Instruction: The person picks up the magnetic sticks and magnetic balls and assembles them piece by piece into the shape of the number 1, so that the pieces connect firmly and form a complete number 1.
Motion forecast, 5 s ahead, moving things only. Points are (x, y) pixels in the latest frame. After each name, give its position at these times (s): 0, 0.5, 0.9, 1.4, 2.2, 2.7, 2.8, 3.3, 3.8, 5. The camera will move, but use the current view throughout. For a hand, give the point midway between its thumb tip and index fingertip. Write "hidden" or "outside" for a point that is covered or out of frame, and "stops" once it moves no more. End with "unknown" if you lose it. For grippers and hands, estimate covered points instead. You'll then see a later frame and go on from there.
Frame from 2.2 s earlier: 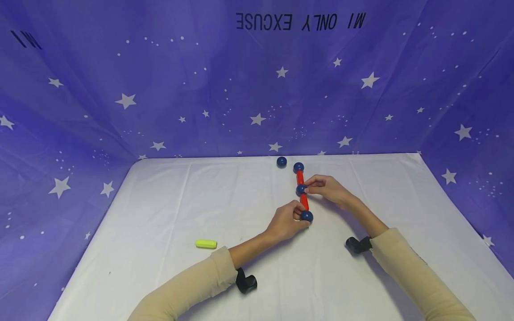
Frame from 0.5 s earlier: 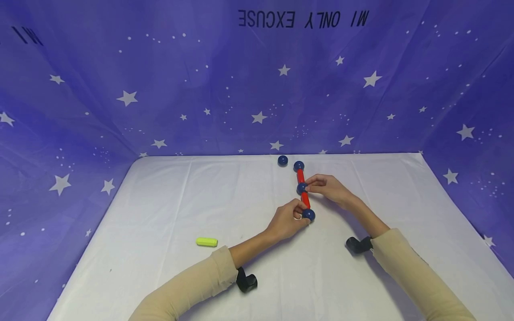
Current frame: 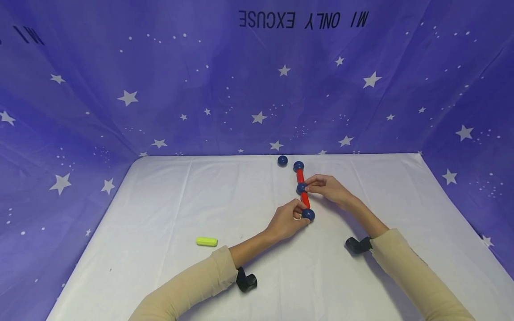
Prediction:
yellow magnetic stick: (207, 242) (207, 242) (207, 242) (207, 242) (214, 237) (235, 227) (240, 226) (267, 225) (290, 228) (309, 229)
left hand: (307, 217) (296, 213) (258, 210) (214, 230) (218, 239) (237, 227) (241, 225) (267, 222) (291, 225) (308, 229)

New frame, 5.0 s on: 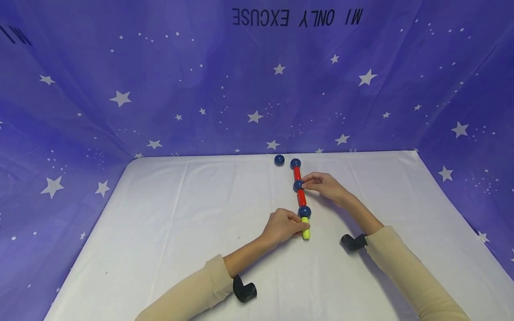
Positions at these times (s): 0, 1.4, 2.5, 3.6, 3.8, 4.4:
left hand: (305, 228) (307, 228) (287, 184) (275, 158) stops

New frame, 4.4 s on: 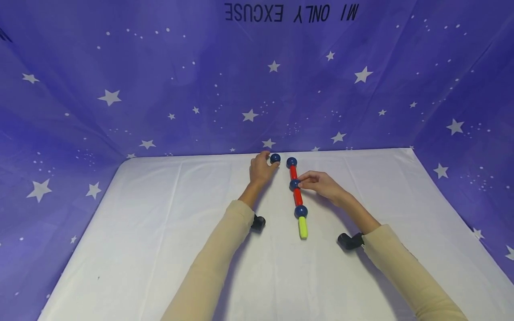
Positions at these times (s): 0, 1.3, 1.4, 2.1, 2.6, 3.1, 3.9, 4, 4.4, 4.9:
blue magnetic ball: (275, 159) (272, 163) (272, 166) (277, 182) (285, 199) (293, 220) (298, 239) (297, 240) stops
left hand: (272, 157) (271, 163) (271, 164) (277, 182) (285, 199) (293, 222) (298, 242) (298, 243) stops
right hand: (297, 184) (297, 184) (297, 185) (297, 185) (297, 185) (297, 185) (298, 185) (299, 185) (303, 190) (305, 210)

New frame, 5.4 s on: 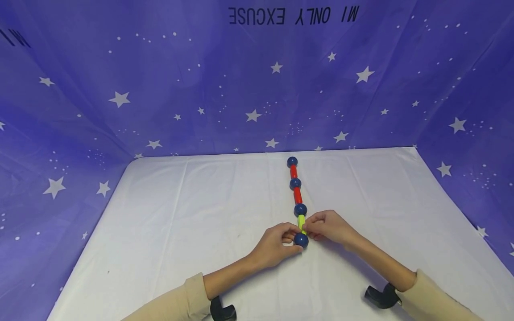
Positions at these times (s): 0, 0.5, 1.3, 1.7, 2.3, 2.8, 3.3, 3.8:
chain of red magnetic sticks and blue balls: (296, 185) (296, 185) (297, 184) (295, 184) (292, 185) (287, 184) (280, 182) (277, 182)
yellow magnetic stick: (302, 225) (302, 225) (302, 224) (301, 223) (298, 224) (293, 223) (286, 221) (283, 220)
blue magnetic ball: (301, 241) (302, 241) (304, 242) (304, 242) (301, 243) (295, 242) (290, 239) (287, 238)
left hand: (301, 243) (303, 244) (304, 246) (304, 245) (301, 245) (295, 244) (289, 242) (286, 241)
right hand: (303, 229) (303, 230) (303, 229) (304, 225) (301, 226) (296, 225) (289, 223) (285, 222)

